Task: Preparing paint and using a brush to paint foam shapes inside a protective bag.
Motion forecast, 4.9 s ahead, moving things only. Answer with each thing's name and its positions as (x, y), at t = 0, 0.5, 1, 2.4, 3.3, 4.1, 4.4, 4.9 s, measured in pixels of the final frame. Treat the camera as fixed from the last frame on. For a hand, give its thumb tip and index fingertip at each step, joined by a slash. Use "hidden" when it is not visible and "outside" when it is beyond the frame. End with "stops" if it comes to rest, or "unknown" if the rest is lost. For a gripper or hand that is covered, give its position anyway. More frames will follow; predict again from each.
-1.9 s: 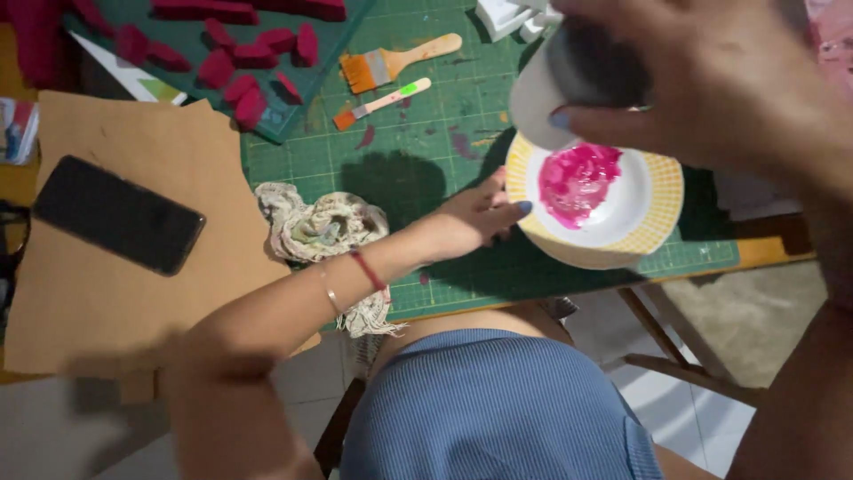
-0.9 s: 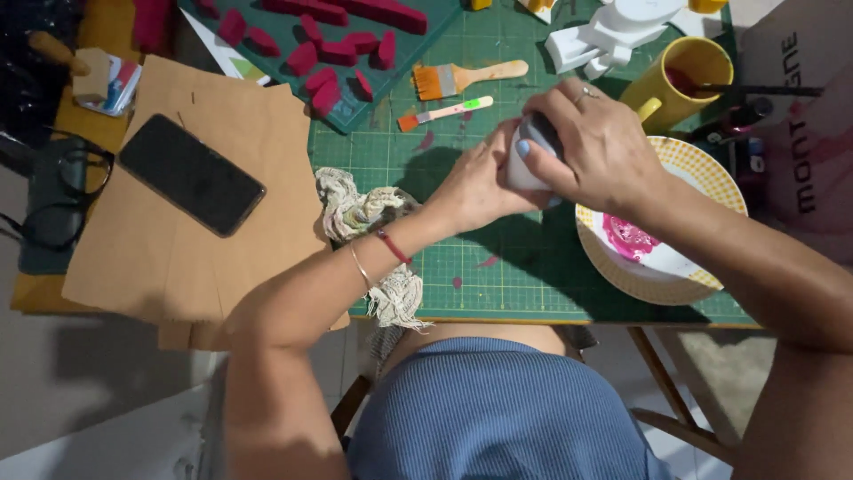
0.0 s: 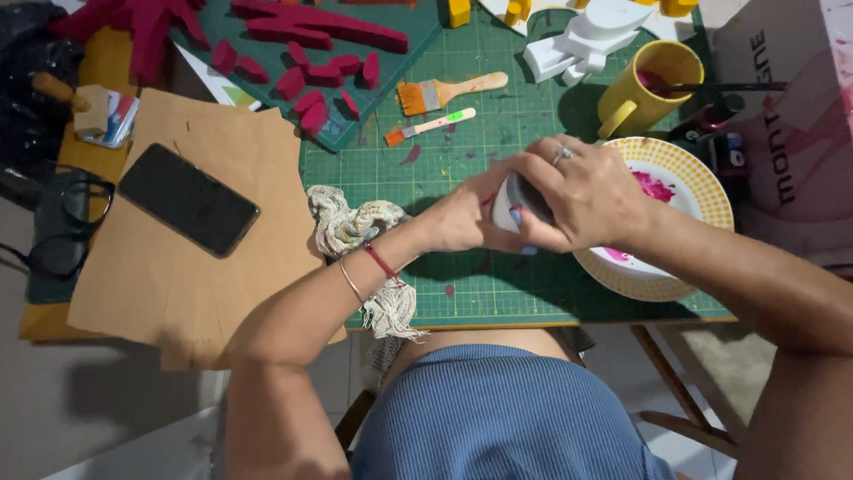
white paint jar with yellow label: (512, 207) (508, 186) (509, 215) (495, 207) (485, 188) (461, 204) (464, 222) (450, 210)
grey jar lid with white inside: (532, 197) (527, 168) (534, 210) (516, 199) (508, 174) (486, 196) (488, 217) (484, 213)
left hand: (533, 248)/(539, 168) (538, 223)/(524, 150) (535, 250)/(527, 186) (525, 241)/(510, 173) (460, 151)/(487, 148) (440, 165)/(468, 158) (443, 190)/(473, 184) (442, 196)/(450, 172)
right hand: (512, 216)/(510, 170) (506, 170)/(529, 140) (511, 220)/(518, 179) (494, 202)/(513, 171) (484, 185)/(500, 149) (461, 206)/(475, 158) (464, 232)/(480, 182) (461, 221)/(473, 173)

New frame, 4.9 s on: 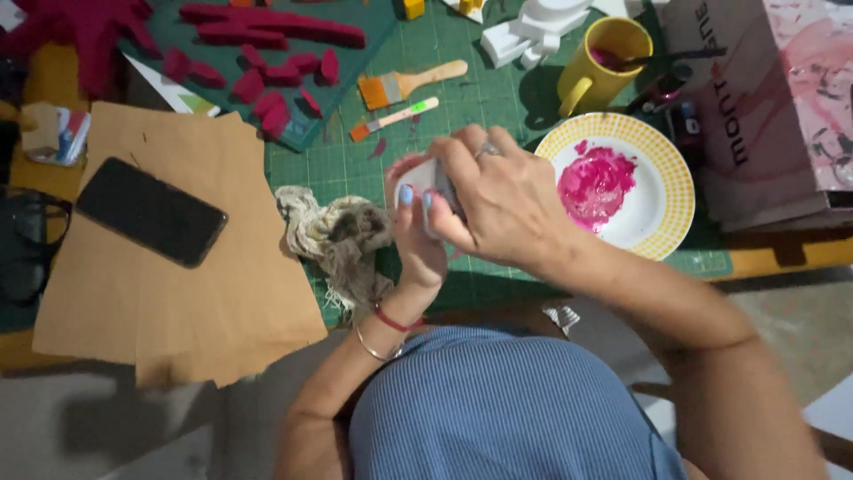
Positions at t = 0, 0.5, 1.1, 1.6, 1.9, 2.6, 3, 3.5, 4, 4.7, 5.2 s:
white paint jar with yellow label: (417, 189) (430, 213) (399, 200) (421, 197) (426, 194) (443, 190) (483, 211) (497, 191) (470, 182) (497, 211) (466, 174)
grey jar lid with white inside: (449, 187) (451, 207) (439, 189) (461, 186) (455, 188) (471, 176) (518, 204) (524, 167) (485, 153) (535, 196) (499, 152)
left hand: (409, 176)/(416, 153) (410, 186)/(437, 174) (421, 206)/(388, 169) (417, 190)/(418, 158) (408, 178)/(424, 152) (418, 164)/(445, 152) (446, 167)/(495, 176) (489, 206)/(475, 161) (423, 171)/(489, 182) (471, 202)/(485, 182) (491, 217)/(434, 150)
right hand: (427, 197)/(435, 148) (429, 220)/(441, 175) (407, 216)/(425, 138) (432, 205)/(438, 141) (427, 211)/(438, 150) (446, 196)/(456, 146) (502, 245)/(504, 156) (547, 183)/(523, 139) (569, 162)/(524, 145) (509, 217)/(508, 141) (541, 141)/(494, 119)

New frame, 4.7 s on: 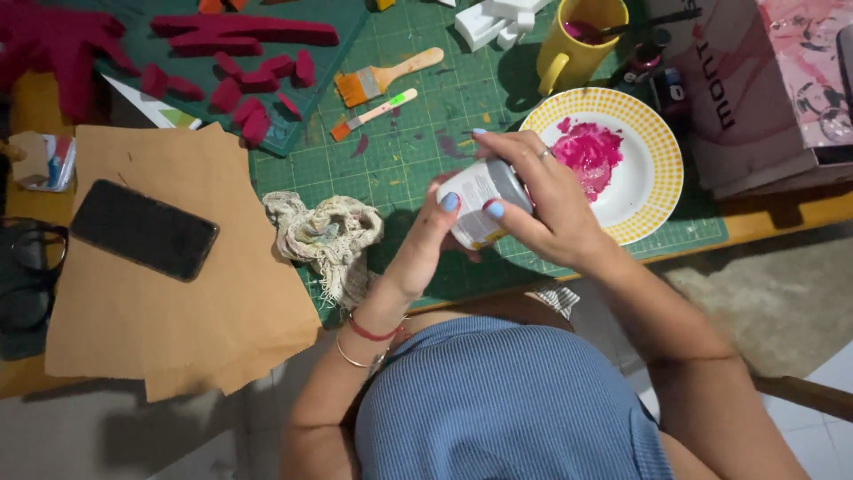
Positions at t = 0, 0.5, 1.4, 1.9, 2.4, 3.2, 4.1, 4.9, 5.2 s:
white paint jar with yellow label: (477, 205) (441, 172) (447, 166) (445, 164) (431, 195) (418, 196) (415, 198) (410, 187) (403, 185)
grey jar lid with white inside: (510, 188) (471, 147) (458, 135) (457, 132) (448, 160) hidden hidden hidden hidden
left hand: (451, 199)/(466, 177) (471, 212)/(408, 151) (475, 212)/(410, 156) (474, 210)/(410, 155) (461, 237)/(411, 160) (451, 224)/(398, 168) (441, 229)/(397, 175) (436, 218)/(401, 165) (434, 217)/(396, 166)
right hand: (486, 211)/(479, 135) (509, 133)/(465, 114) (479, 114)/(443, 114) (475, 119)/(441, 113) (433, 161)/(432, 141) (405, 164)/(404, 160) (406, 167)/(411, 161) (409, 157)/(415, 159) (407, 158)/(411, 157)

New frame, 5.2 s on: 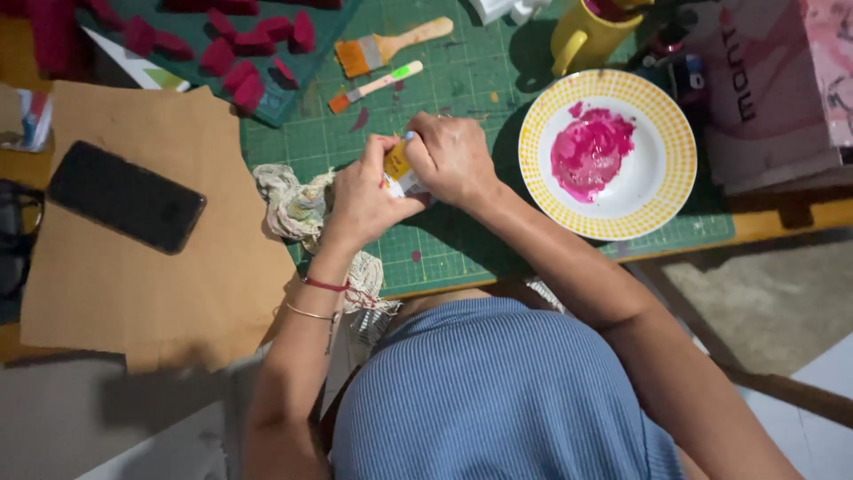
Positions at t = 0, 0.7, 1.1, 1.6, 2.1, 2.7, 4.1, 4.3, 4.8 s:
white paint jar with yellow label: (403, 168) (411, 173) (419, 167) (408, 159) (402, 139) (398, 171) (401, 201) (409, 205) (417, 138)
grey jar lid with white inside: hidden hidden hidden hidden (423, 106) (409, 143) (416, 207) (422, 206) (419, 110)
left hand: (434, 204)/(396, 147) (431, 205)/(395, 138) (430, 193)/(394, 136) (431, 190)/(398, 133) (428, 162)/(387, 107) (371, 136)/(381, 126) (394, 147)/(431, 159) (394, 141)/(451, 164) (408, 175)/(369, 117)
right hand: (408, 140)/(412, 138) (402, 132)/(408, 131) (410, 123)/(417, 126) (405, 125)/(410, 123) (412, 98)/(408, 95) (392, 138)/(401, 126) (395, 243)/(401, 182) (412, 236)/(407, 181) (401, 118)/(424, 90)

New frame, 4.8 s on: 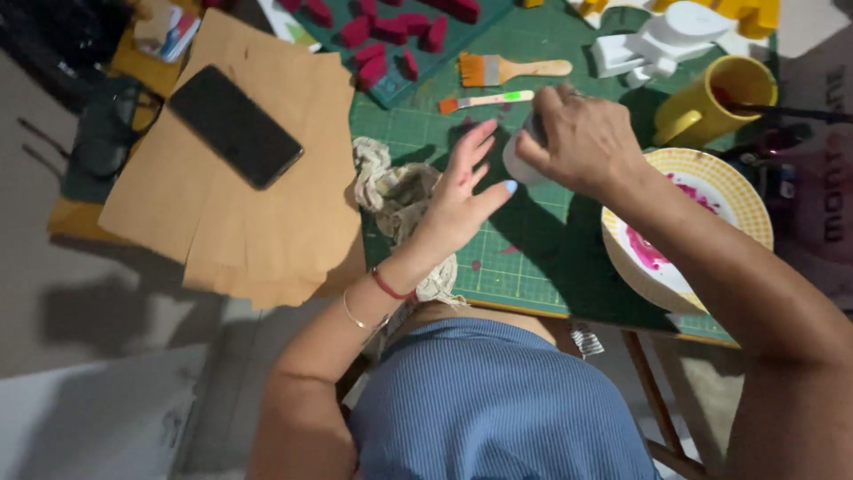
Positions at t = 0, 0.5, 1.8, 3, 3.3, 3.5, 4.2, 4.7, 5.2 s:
white paint jar with yellow label: (525, 153) (513, 157) (511, 158) (501, 154) (504, 155) (508, 156) (499, 152) (508, 146) (502, 141)
grey jar lid with white inside: (537, 129) (523, 128) (529, 136) (524, 149) (524, 151) (531, 144) (525, 133) (582, 130) (578, 136)
right hand: (520, 131)/(546, 113) (505, 128)/(538, 111) (508, 150)/(547, 123) (522, 185)/(524, 116) (527, 178)/(518, 119) (508, 175)/(536, 121) (549, 154)/(507, 134) (580, 174)/(591, 92) (576, 173)/(588, 102)

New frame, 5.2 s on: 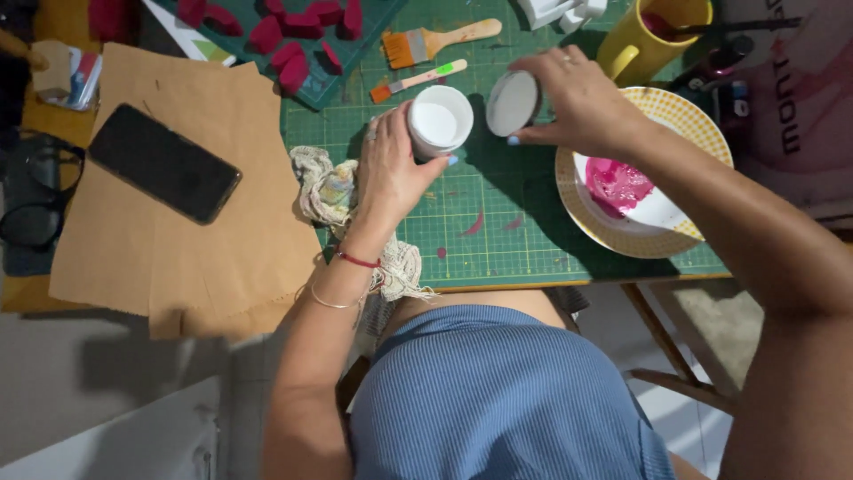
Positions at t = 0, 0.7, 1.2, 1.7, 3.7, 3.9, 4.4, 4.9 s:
grey jar lid with white inside: (513, 103) (503, 123) stops
left hand: (449, 159)/(408, 104) (440, 156)/(380, 79) (445, 138)/(401, 86) (451, 135)/(406, 86) (453, 132)/(429, 94) (495, 182)/(497, 139) (775, 200)/outside (833, 214)/outside
right hand: (520, 142)/(515, 66) (524, 173)/(539, 96) unknown

